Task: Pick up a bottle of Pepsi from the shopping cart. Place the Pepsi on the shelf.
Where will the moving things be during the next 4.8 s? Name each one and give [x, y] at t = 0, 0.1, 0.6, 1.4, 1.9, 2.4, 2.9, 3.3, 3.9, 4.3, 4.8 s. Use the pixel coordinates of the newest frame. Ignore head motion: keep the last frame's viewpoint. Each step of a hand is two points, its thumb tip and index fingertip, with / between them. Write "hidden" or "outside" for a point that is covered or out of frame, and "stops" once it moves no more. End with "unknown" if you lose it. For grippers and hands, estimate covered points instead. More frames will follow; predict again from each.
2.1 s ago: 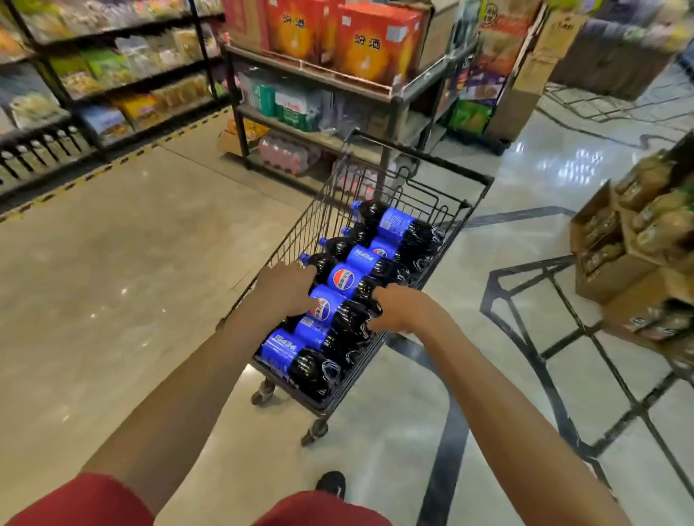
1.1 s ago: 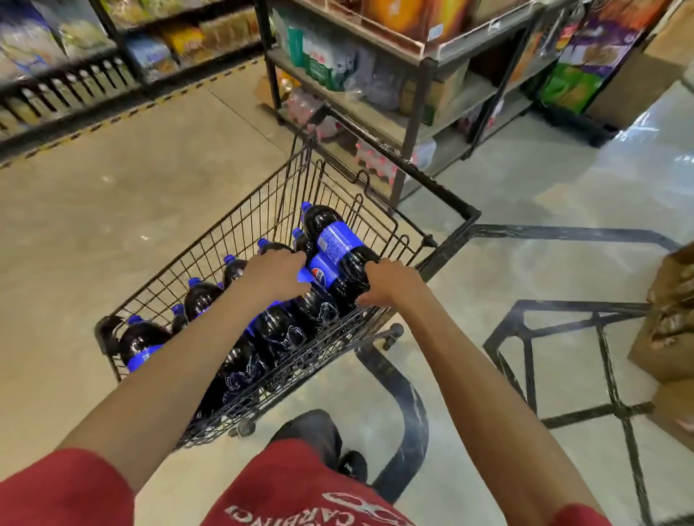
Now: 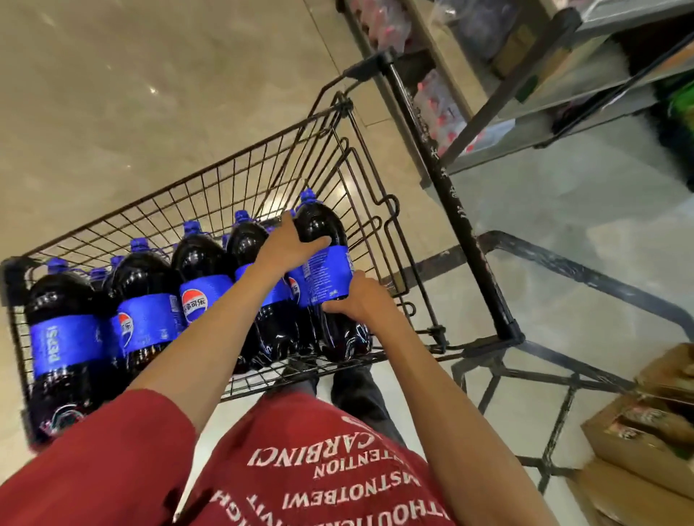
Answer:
large Pepsi bottle: [327, 273] [328, 273] [328, 272] [294, 291] [212, 465] outside outside hidden hidden hidden hidden
left hand: [330, 240]/[289, 215] [335, 238]/[291, 214] [342, 230]/[298, 219] [289, 265]/[209, 251] [230, 472]/outside unknown
right hand: [331, 309]/[349, 289] [322, 312]/[341, 295] [320, 306]/[325, 292] [320, 350]/[314, 294] [296, 501]/[247, 415] outside outside outside outside unknown

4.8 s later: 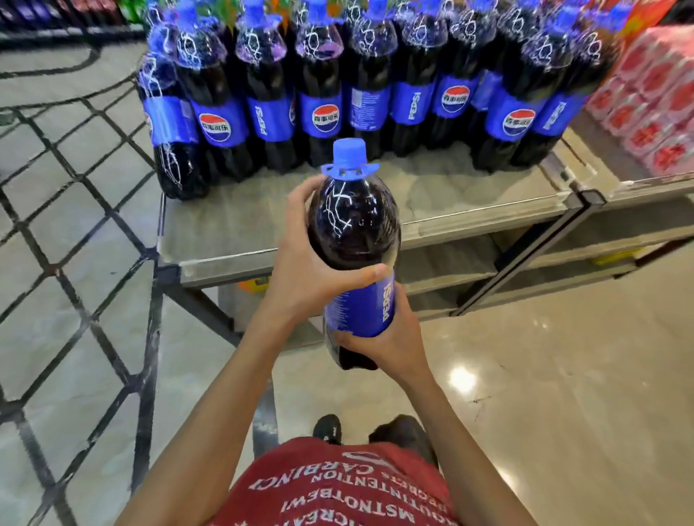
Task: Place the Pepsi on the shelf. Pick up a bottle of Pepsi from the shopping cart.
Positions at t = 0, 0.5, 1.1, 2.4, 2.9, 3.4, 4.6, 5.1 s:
large Pepsi bottle: [356, 258] [489, 102] [517, 56] [496, 51] [498, 49] [497, 46] [489, 100] hidden
left hand: [382, 271]/[331, 185] [480, 152]/[441, 82] [504, 109]/[482, 44] [494, 101]/[482, 41] [491, 105]/[482, 45] [491, 96]/[480, 45] [540, 274]/[567, 256] outside
right hand: [333, 332]/[373, 280] [422, 216]/[445, 188] [444, 169]/[473, 137] [442, 146]/[481, 134] [444, 142]/[489, 131] [441, 141]/[484, 133] [554, 341]/[600, 340] outside

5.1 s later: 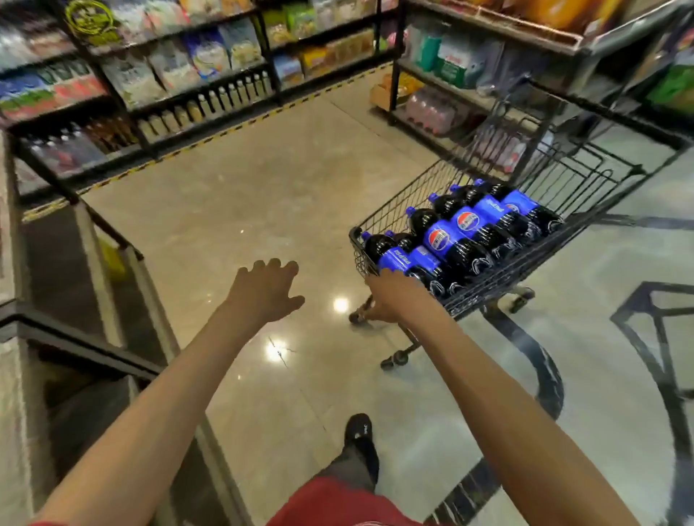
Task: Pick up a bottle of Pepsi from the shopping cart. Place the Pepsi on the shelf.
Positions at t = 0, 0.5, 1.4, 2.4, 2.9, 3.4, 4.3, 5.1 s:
large Pepsi bottle: [446, 240] [446, 240] [446, 240] [442, 240] [441, 244] [440, 244] [439, 225] [476, 208]
left hand: [304, 296]/[292, 268] [432, 248]/[426, 229] [470, 223]/[454, 218] [438, 218]/[406, 222] [444, 214]/[402, 225] [443, 212]/[407, 221] [440, 201]/[407, 209] [508, 174]/[459, 188]
right hand: [364, 313]/[371, 284] [482, 276]/[491, 259] [510, 240]/[508, 229] [466, 243]/[466, 234] [455, 250]/[463, 235] [451, 253]/[455, 238] [466, 241]/[454, 225] [519, 237]/[483, 204]

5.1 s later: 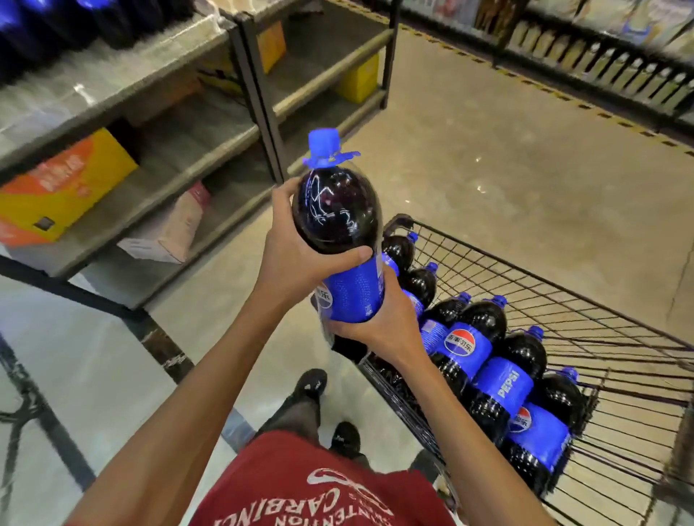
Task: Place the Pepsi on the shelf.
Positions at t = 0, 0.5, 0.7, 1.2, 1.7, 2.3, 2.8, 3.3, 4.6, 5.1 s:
large Pepsi bottle: [345, 252] [87, 207] outside outside outside outside outside outside outside outside
left hand: [367, 252]/[312, 185] [135, 200]/[43, 141] [54, 190]/outside outside [5, 36]/outside outside outside outside outside outside
right hand: [327, 322]/[364, 267] [146, 294]/[171, 222] [69, 281]/[98, 209] [12, 229]/[30, 169] [39, 130]/[55, 84] [40, 70]/[42, 25] [24, 39]/[31, 4] [19, 19]/outside [57, 33]/[84, 9] [53, 28]/[83, 6]

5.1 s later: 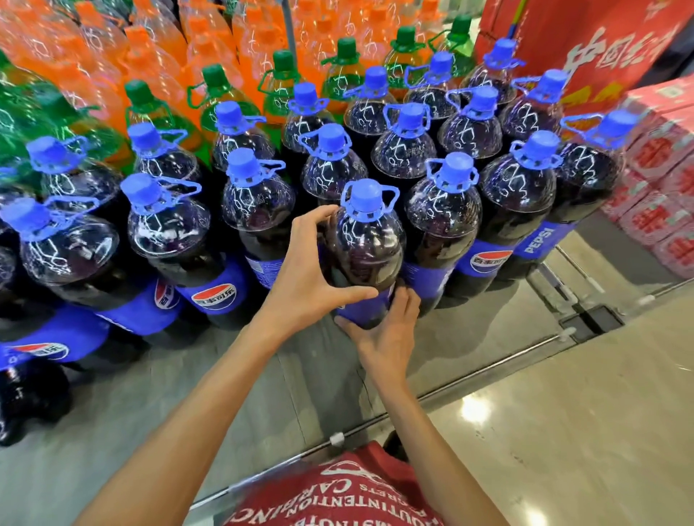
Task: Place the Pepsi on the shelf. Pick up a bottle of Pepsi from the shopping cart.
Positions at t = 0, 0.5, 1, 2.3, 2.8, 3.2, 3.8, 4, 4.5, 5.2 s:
large Pepsi bottle: [365, 260] [365, 258] [361, 264] [358, 373] stops
left hand: [372, 294]/[336, 210] [373, 294]/[329, 217] [369, 295]/[330, 220] outside unknown
right hand: [336, 318]/[389, 287] [336, 319]/[392, 286] [349, 324]/[390, 287] outside unknown

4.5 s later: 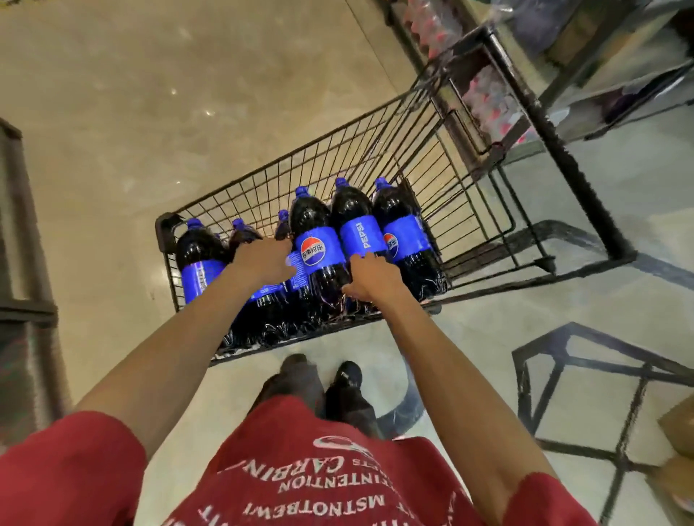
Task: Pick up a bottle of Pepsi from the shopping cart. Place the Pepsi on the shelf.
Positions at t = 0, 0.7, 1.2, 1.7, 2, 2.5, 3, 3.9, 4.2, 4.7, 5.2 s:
large Pepsi bottle: [319, 251] [318, 249] [319, 250] [302, 252] [296, 252] [257, 267] [150, 414] outside outside outside outside
left hand: [295, 265]/[283, 254] [324, 220]/[286, 218] [330, 217]/[281, 215] [308, 223]/[271, 226] [301, 232]/[260, 227] [262, 245]/[186, 253] [177, 399]/outside unknown
right hand: [344, 287]/[356, 266] [314, 271]/[342, 251] [310, 270]/[341, 251] [293, 280]/[313, 264] [299, 288]/[312, 255] [287, 309]/[274, 258] [244, 445]/[189, 373] outside outside outside outside

